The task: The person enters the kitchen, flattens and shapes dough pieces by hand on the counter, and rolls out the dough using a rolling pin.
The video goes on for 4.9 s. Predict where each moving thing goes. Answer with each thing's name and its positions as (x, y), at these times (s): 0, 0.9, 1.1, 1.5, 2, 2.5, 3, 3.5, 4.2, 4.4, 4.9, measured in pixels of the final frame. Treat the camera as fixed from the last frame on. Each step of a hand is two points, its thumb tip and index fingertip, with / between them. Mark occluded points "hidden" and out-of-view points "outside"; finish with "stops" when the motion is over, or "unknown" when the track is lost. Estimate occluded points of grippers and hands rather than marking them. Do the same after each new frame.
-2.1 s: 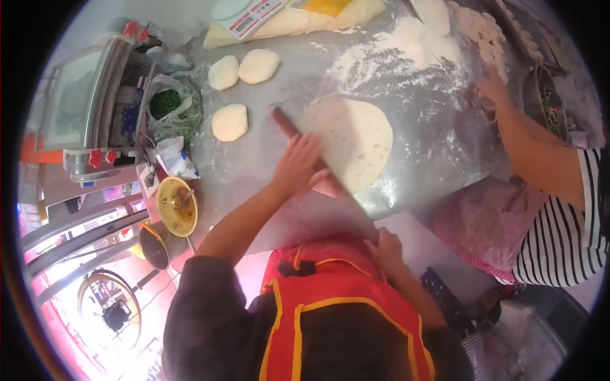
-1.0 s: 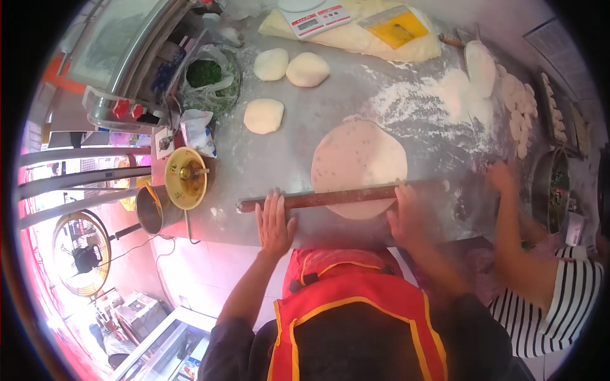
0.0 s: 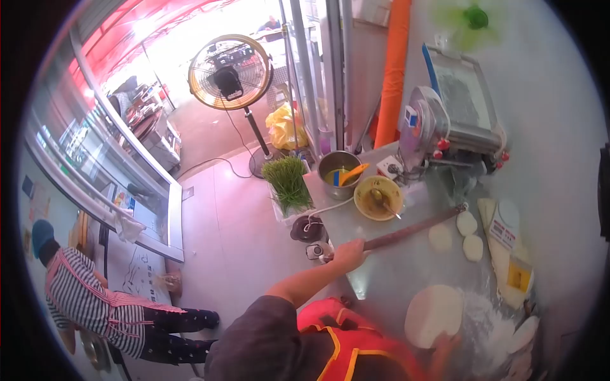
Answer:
long wooden rolling pin: (397, 234) (415, 229) stops
flat round speckled dough sheet: (435, 317) (414, 282) (418, 290) (445, 277) (525, 235) (520, 274) stops
round dough piece: (474, 248) (474, 248) (474, 248) (474, 248) (474, 248) (474, 248) (471, 247) (483, 292) (445, 320) stops
yellow dough scraper: (518, 275) (518, 275) (518, 275) (517, 274) (483, 337) (463, 311) (390, 266) (408, 262) (470, 271) (478, 272) (486, 223)
left hand: (370, 252)/(361, 246) (433, 305)/(440, 294) (446, 307)/(450, 295) (476, 291)/(476, 283) (535, 253)/(540, 244) (462, 289)/(458, 285) (382, 271)/(384, 270) (401, 262)/(402, 263) (472, 259)/(470, 259) (487, 256)/(488, 255) (495, 204)/(497, 204)
right hand: (445, 332)/(454, 331) (446, 289)/(448, 286) (498, 290)/(496, 290) (520, 278)/(518, 281) (481, 347)/(486, 342) (468, 319)/(467, 314) (476, 247)/(479, 250) (487, 292)/(488, 291) (438, 321)/(447, 313) stops

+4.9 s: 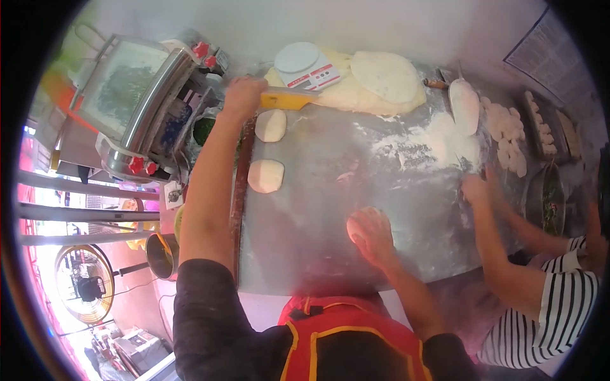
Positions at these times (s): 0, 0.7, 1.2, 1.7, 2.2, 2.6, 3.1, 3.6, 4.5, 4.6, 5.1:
long wooden rolling pin: (239, 195) (239, 195) (239, 195) (239, 195) (239, 195) (239, 195) (239, 205) (247, 213) (336, 235) (335, 216) (331, 250)
round dough piece: (365, 226) (366, 223) (368, 225) (369, 221) (354, 193) (352, 194) (353, 193) (343, 223) (348, 233) (347, 224) (348, 231)
yellow dough scraper: (285, 98) (265, 110) stops
left hand: (255, 88)/(258, 84) (362, 223)/(360, 204) (371, 224)/(369, 202) (372, 226)/(372, 203) (363, 206)/(357, 184) (286, 249)/(274, 235) (242, 265)/(228, 251) (245, 283)/(238, 275) (284, 230)/(272, 211) (281, 201)/(269, 180) (290, 261)/(280, 242)
right hand: (357, 233)/(355, 221) (396, 210)/(390, 199) (384, 221)/(390, 204) (376, 222)/(390, 203) (442, 160)/(450, 153) (401, 182)/(399, 173) (334, 225)/(330, 204) (333, 233)/(344, 208) (394, 216)/(402, 197) (393, 186)/(400, 167) (395, 248)/(404, 227)

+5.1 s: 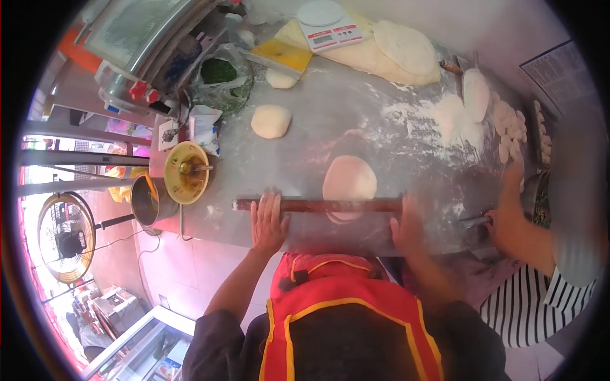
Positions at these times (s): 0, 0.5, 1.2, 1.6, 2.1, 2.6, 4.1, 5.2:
long wooden rolling pin: (329, 206) (326, 221) (332, 158) (324, 199) (321, 195) (323, 221) (327, 225) (319, 231)
round dough piece: (349, 188) (319, 192) (337, 170) (340, 177) (338, 178) (308, 192) (343, 190) (307, 202)
left hand: (285, 212)/(278, 190) (280, 235)/(279, 226) (288, 130)/(278, 107) (290, 207)/(276, 183) (285, 207)/(280, 187) (280, 237)/(282, 227) (287, 227)/(270, 205) (280, 248)/(280, 241)
right hand: (394, 213)/(407, 192) (300, 185)/(301, 175) (382, 128)/(390, 110) (379, 206)/(391, 183) (374, 191)/(385, 173) (288, 177)/(290, 171) (389, 222)/(397, 202) (277, 188)/(275, 183)

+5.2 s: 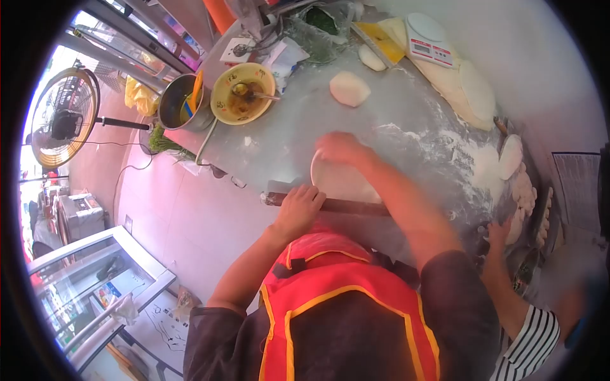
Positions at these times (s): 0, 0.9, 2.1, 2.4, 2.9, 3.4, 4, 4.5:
long wooden rolling pin: (355, 208) (389, 143) (353, 186) (341, 168) (336, 160) (344, 168) (341, 156) (372, 213)
round dough piece: (347, 177) (381, 172) (381, 172) (381, 172) (380, 166) (380, 168) (383, 163) (383, 163)
left hand: (315, 208)/(319, 201) (378, 103)/(378, 78) (278, 219)/(272, 205) (265, 211)/(258, 206) (262, 217)/(252, 212) (276, 221)/(265, 214) (275, 208)/(266, 206) (302, 242)/(293, 234)
right hand: (328, 151)/(328, 145) (444, 152)/(457, 143) (378, 163)/(388, 142) (366, 150)/(373, 126) (353, 138)/(359, 114) (364, 154)/(369, 130) (335, 123)/(338, 100) (397, 219)/(405, 200)

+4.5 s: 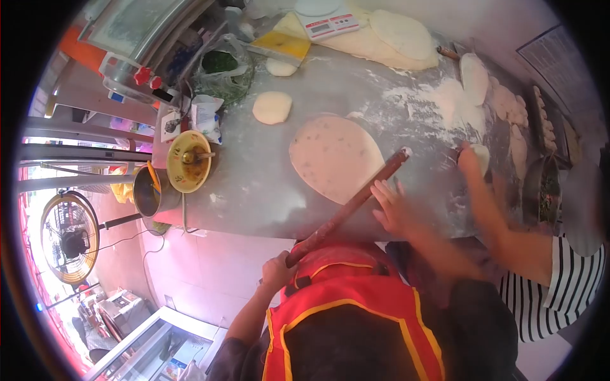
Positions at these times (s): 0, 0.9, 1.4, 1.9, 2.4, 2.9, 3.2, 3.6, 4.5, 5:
long wooden rolling pin: (347, 211) (362, 187) (346, 193) (317, 206) (393, 187) (395, 181) (368, 174) (319, 176) (308, 177) (283, 139)
round dough piece: (336, 159) (336, 159) (336, 159) (336, 159) (336, 159) (336, 159) (336, 159) (336, 159) (336, 159) (349, 145)
left hand: (297, 263)/(287, 259) (385, 164)/(384, 138) (355, 170)/(358, 143) (312, 195)/(313, 169) (438, 164)/(442, 141) (426, 161)/(428, 138) (364, 168)/(375, 148) (282, 170)/(271, 146) (276, 210)/(265, 204) (308, 163)/(300, 150)
right hand: (373, 205)/(370, 184) (397, 259)/(403, 252) (394, 261)/(401, 260) (366, 264)/(376, 263) (405, 257)/(412, 253) (415, 248)/(419, 245) (410, 237)/(418, 229) (382, 149)/(390, 127) (406, 176)/(413, 168) (375, 147)/(378, 145)

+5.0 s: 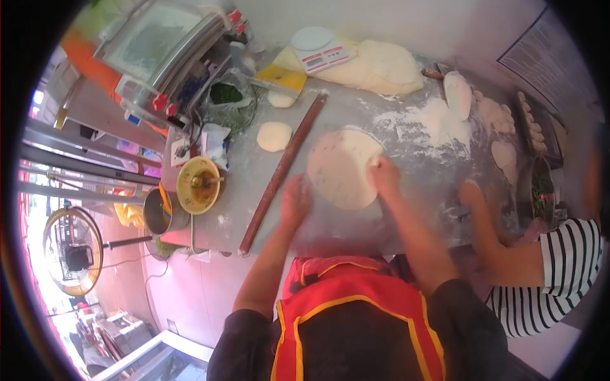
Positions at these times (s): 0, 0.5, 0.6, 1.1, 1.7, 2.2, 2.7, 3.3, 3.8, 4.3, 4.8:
long wooden rolling pin: (282, 171) (282, 171) (282, 171) (282, 171) (282, 171) (282, 171) (282, 171) (282, 171) (284, 165) (325, 194) (330, 164)
round dough piece: (345, 169) (304, 123) (309, 80) (385, 65) stops
round dough piece: (274, 136) (274, 136) (274, 136) (274, 136) (276, 135) (344, 152) (357, 166) (353, 160) (387, 182) (339, 188) (341, 175)
left hand: (308, 185)/(301, 174) (335, 106)/(335, 101) (334, 57)/(332, 56) (321, 94)/(312, 81) (274, 133)/(265, 130) (334, 147)/(323, 137) (353, 150)/(348, 148) (356, 162)/(354, 143) (274, 202)/(263, 193) (295, 213)/(290, 201) (307, 150)/(298, 133)
right hand: (368, 168)/(371, 166) (381, 200)/(382, 191) (400, 201)/(401, 193) (421, 141)/(437, 137) (388, 158)/(392, 141) (377, 172)/(382, 157) (366, 162)/(370, 156) (351, 158)/(360, 141) (379, 183)/(386, 165) (374, 195)/(377, 170) (393, 155)/(400, 139)

